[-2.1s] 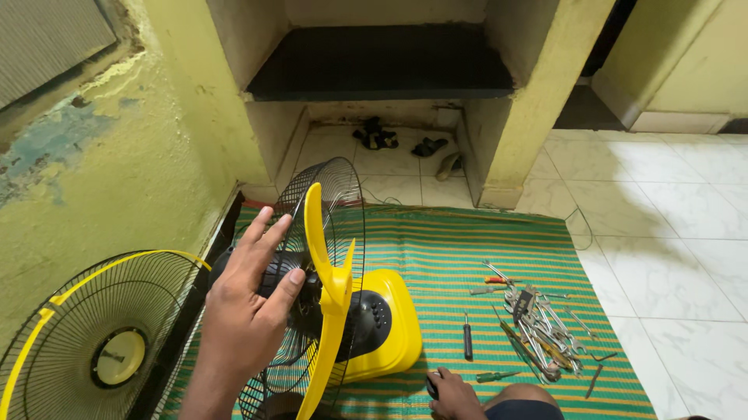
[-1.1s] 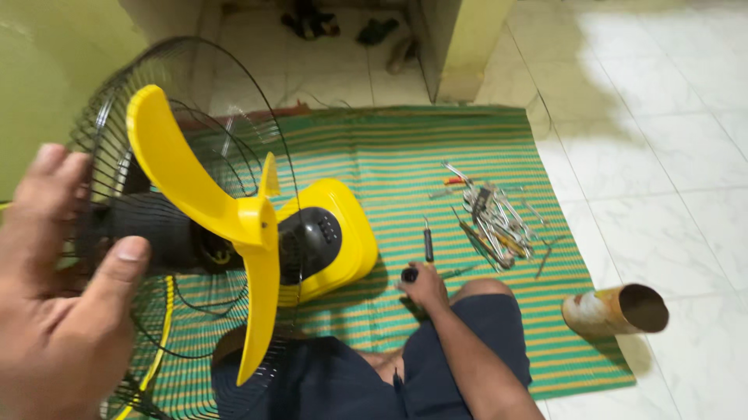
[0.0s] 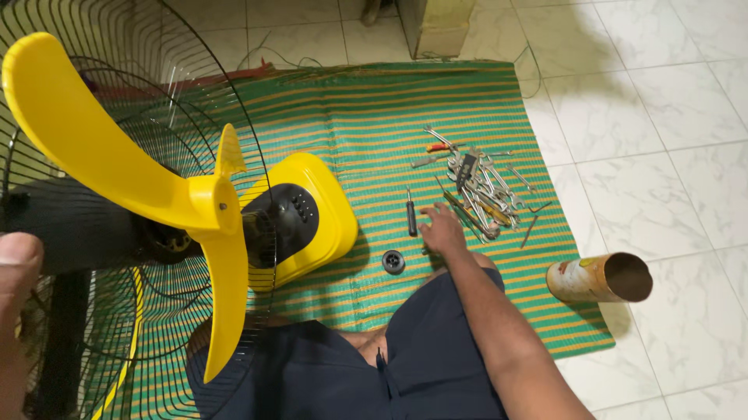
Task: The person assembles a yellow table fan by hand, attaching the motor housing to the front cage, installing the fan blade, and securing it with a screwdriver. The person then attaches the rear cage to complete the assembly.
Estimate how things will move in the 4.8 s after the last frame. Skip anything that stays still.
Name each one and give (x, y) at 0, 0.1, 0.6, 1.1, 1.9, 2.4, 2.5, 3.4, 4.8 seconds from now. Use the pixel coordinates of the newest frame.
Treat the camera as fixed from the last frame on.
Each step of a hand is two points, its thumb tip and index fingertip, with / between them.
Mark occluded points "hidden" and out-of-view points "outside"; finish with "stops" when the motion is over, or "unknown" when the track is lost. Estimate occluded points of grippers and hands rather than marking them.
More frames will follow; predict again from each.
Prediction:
yellow and black table fan: (228, 231) (232, 230) (191, 248) (183, 274) (223, 261) (220, 281) (231, 284) (278, 303) (257, 322)
yellow three-wing fan blade: (215, 205) (215, 205) (215, 205) (215, 205) (209, 267) (185, 302) (189, 309) (235, 341) (200, 375)
black-handled screwdriver: (411, 216) (411, 216) (411, 223) (401, 219) (368, 239) (374, 220) (394, 207) (424, 141) (263, 306)
left hand: (70, 268)/(9, 199) (74, 265)/(16, 196) (30, 280)/outside (60, 311)/outside outside outside outside outside outside
right hand: (420, 226)/(422, 210) (415, 233)/(414, 218) (405, 247)/(407, 231) (403, 225)/(395, 211) (356, 237)/(350, 236) (359, 225)/(360, 222) (381, 211)/(383, 209) (416, 147)/(406, 154) (250, 313)/(257, 289)

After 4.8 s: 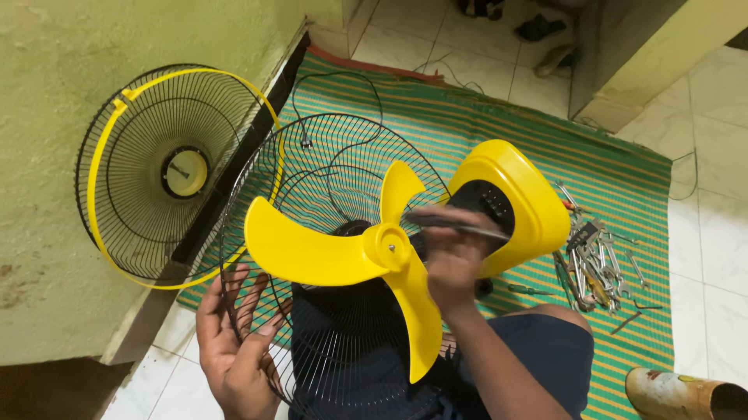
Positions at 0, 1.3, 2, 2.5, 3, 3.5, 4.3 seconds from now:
yellow and black table fan: (415, 243) (417, 237) (420, 237) (418, 235) (419, 238) (427, 233) (426, 228)
yellow three-wing fan blade: (388, 247) (382, 237) (399, 237) (404, 235) (414, 236) (417, 230) (414, 222)
black-handled screwdriver: (450, 223) (475, 253) (455, 228) (443, 216) (462, 202) (502, 193) (537, 227)
left hand: (264, 331)/(224, 277) (263, 323)/(222, 270) (263, 318)/(214, 270) (262, 315)/(216, 268) (258, 317)/(211, 273) (259, 320)/(213, 271) (255, 309)/(210, 261)
right hand: (431, 226)/(442, 212) (451, 261)/(462, 248) (439, 236)/(448, 227) (434, 220)/(440, 211) (444, 208)/(447, 198) (451, 208)/(454, 196) (474, 253)/(472, 238)

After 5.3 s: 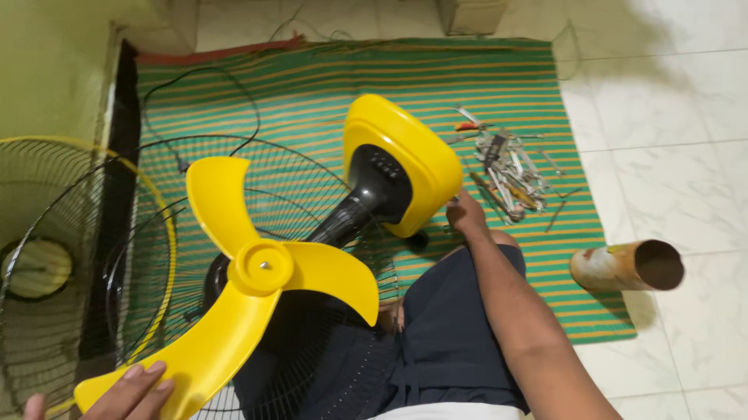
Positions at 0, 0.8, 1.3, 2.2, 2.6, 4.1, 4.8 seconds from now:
yellow and black table fan: (310, 239) (299, 259) (298, 250) (275, 273) (283, 261) (275, 261) (281, 259)
yellow three-wing fan blade: (263, 267) (254, 281) (256, 270) (253, 292) (262, 282) (266, 283) (269, 281)
round black blade cap nut: (417, 241) (428, 223) (436, 209) (309, 227) (291, 235) (255, 289) (260, 287)
black-handled screwdriver: (453, 201) (445, 224) stops
left hand: (152, 404)/(156, 382) (202, 379)/(163, 356) (208, 356)/(175, 331) (206, 361)/(167, 315) (257, 312)/(264, 233) (263, 315)/(265, 255) (257, 319)/(265, 252)
right hand: (449, 200)/(454, 191) (413, 260)/(422, 244) (442, 221)/(428, 200) (319, 238)/(308, 206) (296, 246)/(293, 213) (270, 293)/(266, 263) (275, 302)/(270, 269)

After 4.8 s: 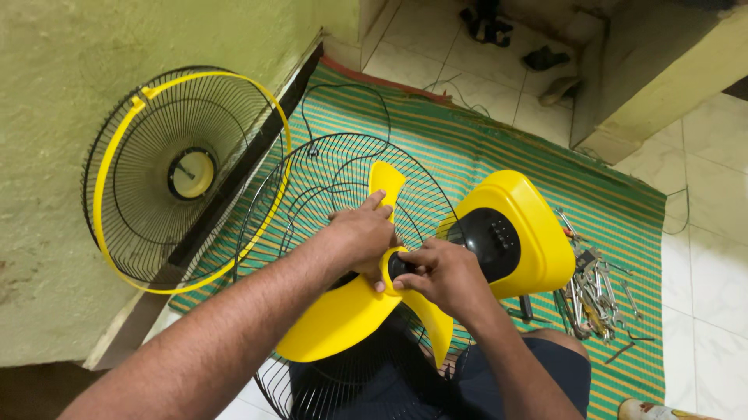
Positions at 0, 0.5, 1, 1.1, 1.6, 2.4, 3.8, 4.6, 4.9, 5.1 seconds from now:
yellow and black table fan: (415, 257) (414, 255) (416, 255) (414, 255) (415, 255) (419, 254) (432, 252) (427, 256) stops
right hand: (399, 287)/(403, 260) (399, 275)/(406, 254) (399, 278)/(405, 257) (399, 284)/(404, 258) (403, 283)/(405, 252) (404, 276)/(405, 250) (397, 278)/(403, 268) (394, 276)/(413, 273) (386, 276)/(411, 292) (388, 284)/(415, 289)

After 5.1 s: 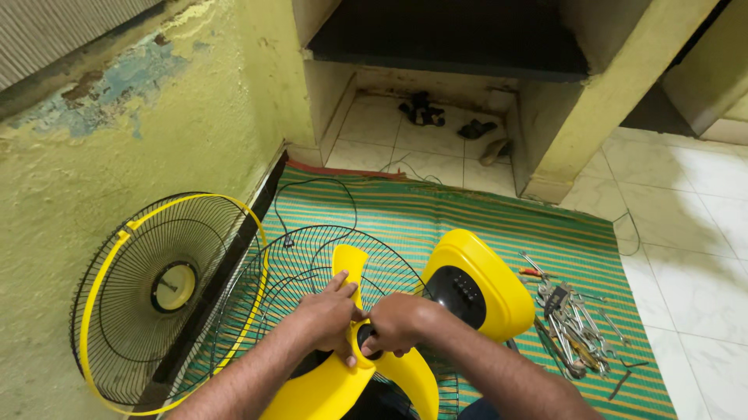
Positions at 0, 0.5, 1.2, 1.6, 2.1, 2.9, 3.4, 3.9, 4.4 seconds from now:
right hand: (365, 353)/(393, 352) (373, 349)/(390, 340) (369, 342)/(396, 344) (363, 347)/(390, 355) (379, 358)/(387, 337) (364, 343)/(391, 368) (364, 348)/(386, 362) (367, 356)/(391, 361) (390, 359)/(393, 354)

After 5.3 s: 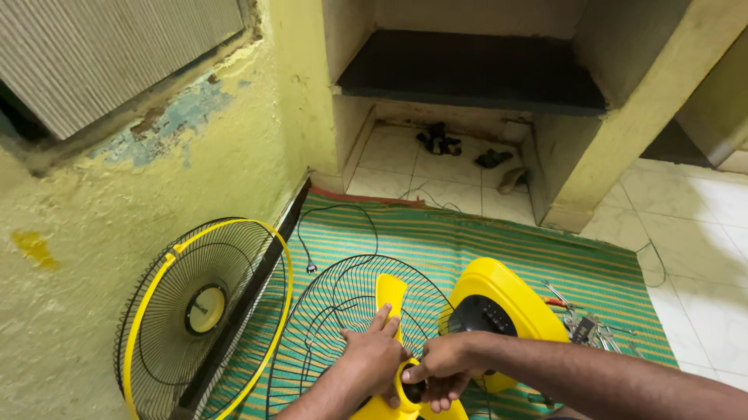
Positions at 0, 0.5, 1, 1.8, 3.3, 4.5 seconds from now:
yellow and black table fan: (427, 349) (428, 352) (428, 353) (432, 350) (437, 351) (435, 367)
left hand: (391, 408)/(409, 354) (391, 411)/(409, 357) (389, 407)/(408, 352) (388, 406)/(410, 351) (392, 408)/(412, 350) (400, 417)/(399, 386)
right hand: (406, 376)/(430, 400) (406, 388)/(432, 400) (426, 387)/(419, 372) (420, 400)/(436, 379) (427, 398)/(424, 372) outside/(406, 373)

